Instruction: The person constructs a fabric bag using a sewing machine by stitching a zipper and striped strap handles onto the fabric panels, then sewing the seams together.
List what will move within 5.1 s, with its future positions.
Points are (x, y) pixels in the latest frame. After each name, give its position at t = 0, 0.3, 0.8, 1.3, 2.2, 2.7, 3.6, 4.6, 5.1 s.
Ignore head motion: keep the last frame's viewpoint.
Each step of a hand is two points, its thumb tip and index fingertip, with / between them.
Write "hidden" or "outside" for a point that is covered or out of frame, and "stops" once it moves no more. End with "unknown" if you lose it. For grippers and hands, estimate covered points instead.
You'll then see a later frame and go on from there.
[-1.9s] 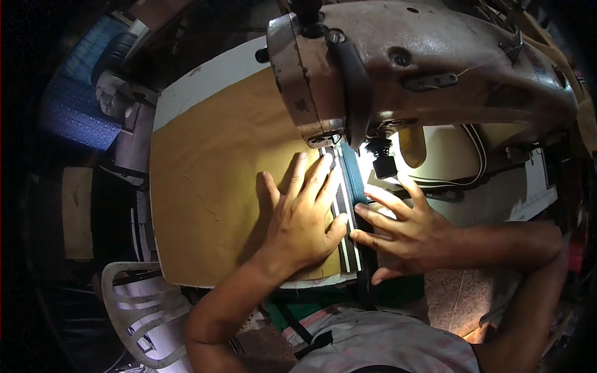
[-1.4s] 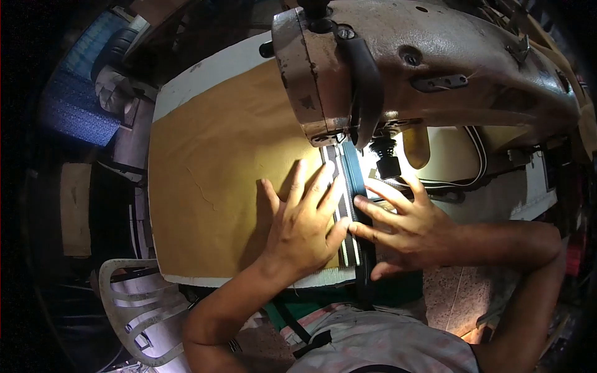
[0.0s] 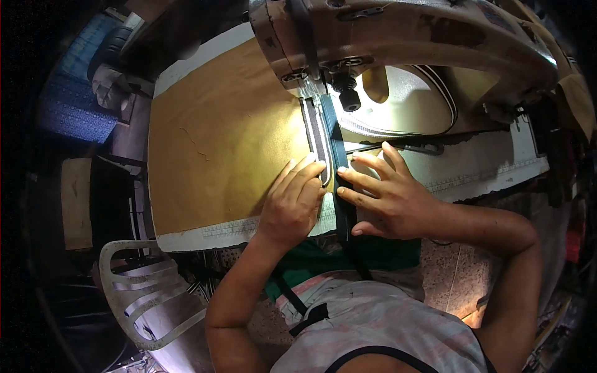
tan fabric panel: (231, 140) (236, 138) (244, 136) (247, 138) (246, 141) (242, 139) (232, 144) (385, 166) (385, 166)
dark teal zipper: (339, 159) (337, 161) (339, 164) (339, 165) (338, 160) (338, 164) (340, 170) stops
striped trim strip: (316, 140) (317, 138) (318, 141) (319, 140) (321, 137) (312, 117) (312, 115) (321, 152) (321, 152)
long striped strap handle: (451, 112) (451, 112) (451, 112) (451, 112) (451, 112) (451, 112) (456, 108) (474, 171) (480, 150)
left hand: (322, 191)/(320, 178) (323, 192)/(320, 183) (325, 195)/(322, 184) (331, 197)/(327, 187) (342, 172)/(323, 165) (313, 141)/(314, 129) (317, 141)/(315, 130) (474, 251)/(477, 229) (462, 234)/(464, 219)
right hand: (353, 233)/(343, 191) (353, 234)/(343, 192) (355, 233)/(345, 192) (356, 236)/(345, 194) (357, 234)/(342, 194) (356, 238)/(343, 197) (393, 123)/(377, 115) (489, 156)/(466, 128) (476, 140)/(461, 121)

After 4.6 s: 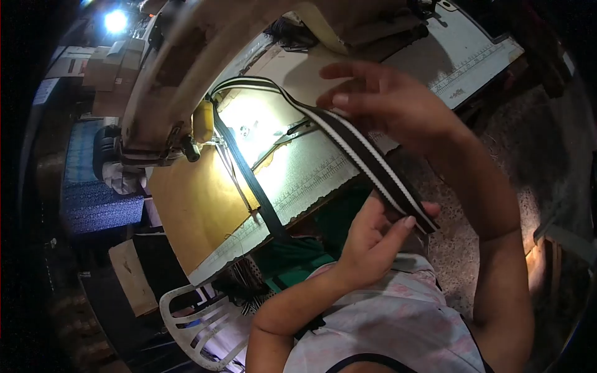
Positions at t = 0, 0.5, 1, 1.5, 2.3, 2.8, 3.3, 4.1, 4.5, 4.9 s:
tan fabric panel: (201, 200) (201, 200) (206, 186) (218, 194) (222, 196) (189, 190) stops
striped trim strip: (235, 179) (235, 179) (235, 179) (235, 179) (235, 179) (235, 179) (217, 155) (236, 180) (223, 154) (223, 158)
long striped strap handle: (336, 129) (344, 96) (319, 61) (302, 62) (284, 87) (296, 93) (278, 89) (269, 85) stops
left hand: (410, 218)/(409, 187) (393, 200)/(387, 181) (166, 175)/(170, 171) (178, 163)/(180, 164) (184, 152)/(185, 152) (224, 194)/(216, 184) (242, 172)/(237, 170) (222, 162)/(221, 169) stops
right hand: (333, 103)/(321, 83) (332, 88)/(319, 78) (348, 85)/(344, 81) (308, 76)/(302, 61) (278, 79)/(278, 75) (294, 78)/(292, 67) (256, 168)/(232, 156) (234, 154)/(234, 144) (236, 157)/(231, 149) (235, 153)/(234, 145)

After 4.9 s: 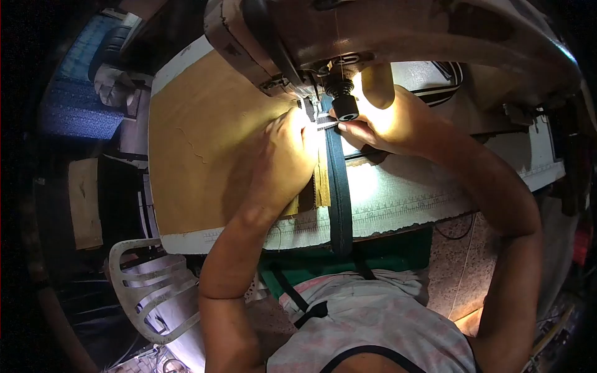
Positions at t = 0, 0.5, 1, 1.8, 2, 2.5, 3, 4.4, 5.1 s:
striped trim strip: (309, 121) (311, 160) (311, 158) (315, 161) (315, 161) (317, 162) (318, 162) (322, 151) (321, 152)
long striped strap handle: (437, 95) (436, 92) (435, 91) (432, 92) (432, 92) (433, 93) (434, 93) (419, 97) (419, 97)
left hand: (308, 126)/(302, 130) (307, 124)/(301, 133) (306, 124)/(300, 133) (310, 127)/(305, 125) (310, 126)/(304, 123) (307, 129)/(306, 125) (305, 134)/(307, 126) (316, 161)/(316, 131) (320, 165)/(314, 129)
right hand: (343, 128)/(345, 118) (344, 127)/(345, 117) (344, 131)/(338, 116) (343, 132)/(341, 122) (342, 133)/(341, 123) (344, 134)/(339, 122) (345, 135)/(338, 123) (359, 227)/(344, 175) (356, 224)/(345, 166)

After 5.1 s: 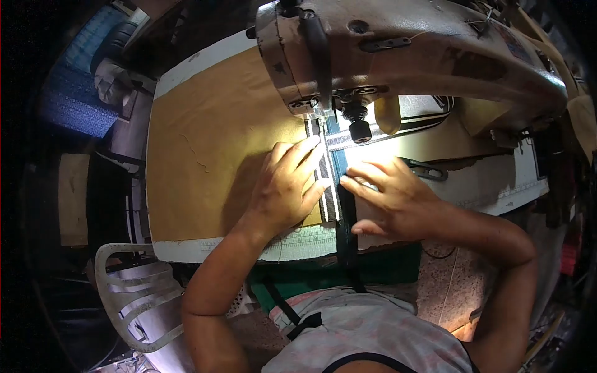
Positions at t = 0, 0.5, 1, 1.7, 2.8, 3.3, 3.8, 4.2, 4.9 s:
long striped strap handle: (415, 122) (415, 122) (415, 122) (415, 122) (415, 122) (425, 124) (428, 123) stops
left hand: (323, 181)/(320, 148) (323, 182)/(319, 150) (324, 189)/(319, 150) (325, 197)/(320, 148) (328, 189)/(321, 149) (326, 191)/(320, 150) stops
right hand: (355, 237)/(347, 183) (348, 228)/(340, 178) (354, 235)/(340, 194) (356, 267)/(347, 242) (356, 264)/(349, 236) (348, 201)/(335, 151) (357, 191)/(338, 149) (357, 187)/(341, 154) (357, 189)/(337, 148)

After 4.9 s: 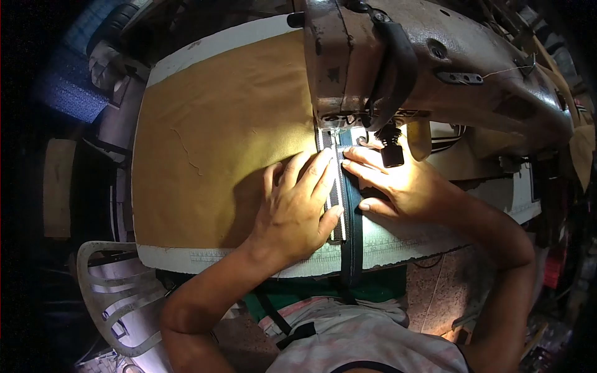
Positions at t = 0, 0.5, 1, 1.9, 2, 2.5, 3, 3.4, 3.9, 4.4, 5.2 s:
tan fabric panel: (226, 142) (227, 141) (226, 140) (225, 136) (224, 135) (226, 131) (226, 130) (226, 126) (225, 126) (226, 124) (223, 130)
dark teal zipper: (352, 205) (352, 204) (352, 200) (350, 199) (350, 198) (349, 193) (348, 192) (348, 186) (348, 187) (349, 182) (351, 179)
striped trim strip: (334, 191) (335, 190) (336, 187) (335, 187) (334, 186) (334, 182) (334, 181) (333, 176) stops
long striped strap handle: (443, 145) (444, 142) (444, 141) (443, 137) (443, 137) (442, 135) (442, 133) (440, 131) stops
left hand: (334, 211)/(332, 163) (335, 212)/(331, 162) (334, 207)/(331, 158) (331, 202)/(330, 162) (332, 201)/(329, 161) (330, 197)/(328, 154) (329, 195)/(328, 150) (329, 190)/(326, 145) (329, 190)/(326, 145) (329, 183)/(327, 140) (347, 192)/(334, 157)
right hand: (366, 206)/(349, 162) (362, 213)/(349, 162) (358, 209)/(347, 157) (359, 208)/(350, 157) (358, 205)/(352, 155) (362, 199)/(350, 145) (359, 195)/(362, 161) (360, 184)/(372, 158) (360, 187)/(374, 158) (361, 179)/(380, 156) (367, 237)/(359, 185)

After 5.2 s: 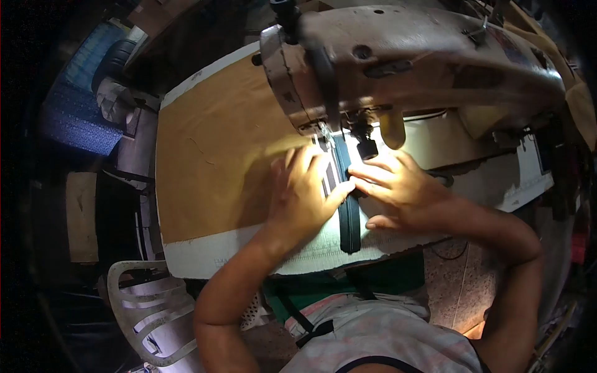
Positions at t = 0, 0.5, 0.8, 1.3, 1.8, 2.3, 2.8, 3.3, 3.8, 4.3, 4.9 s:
tan fabric panel: (229, 149) (234, 167) (235, 171) (233, 168) (239, 159) (237, 155) (235, 152) (237, 153) (242, 153) stops
dark teal zipper: (346, 177) (349, 188) (349, 188) (349, 193) (347, 185) stops
striped trim strip: (329, 173) (322, 158) (322, 163) (324, 165) (329, 169) (329, 171) (328, 175) (329, 174) (328, 166) stops
left hand: (345, 189)/(329, 159) (323, 158)/(313, 162) (323, 159)/(315, 163) (322, 158)/(319, 159) (331, 176)/(328, 163) (328, 195)/(327, 168) (333, 203)/(326, 169) (333, 206)/(329, 176) (318, 199)/(324, 175) (322, 199)/(332, 175) (323, 198)/(333, 174)
right hand: (368, 228)/(354, 181) (364, 240)/(349, 200) (363, 243)/(350, 201) (358, 238)/(344, 189) (360, 239)/(346, 193) (365, 237)/(348, 205) (363, 243)/(346, 210) (364, 249)/(348, 217) (367, 247)/(351, 216) (366, 244)/(349, 210) (364, 243)/(350, 212)

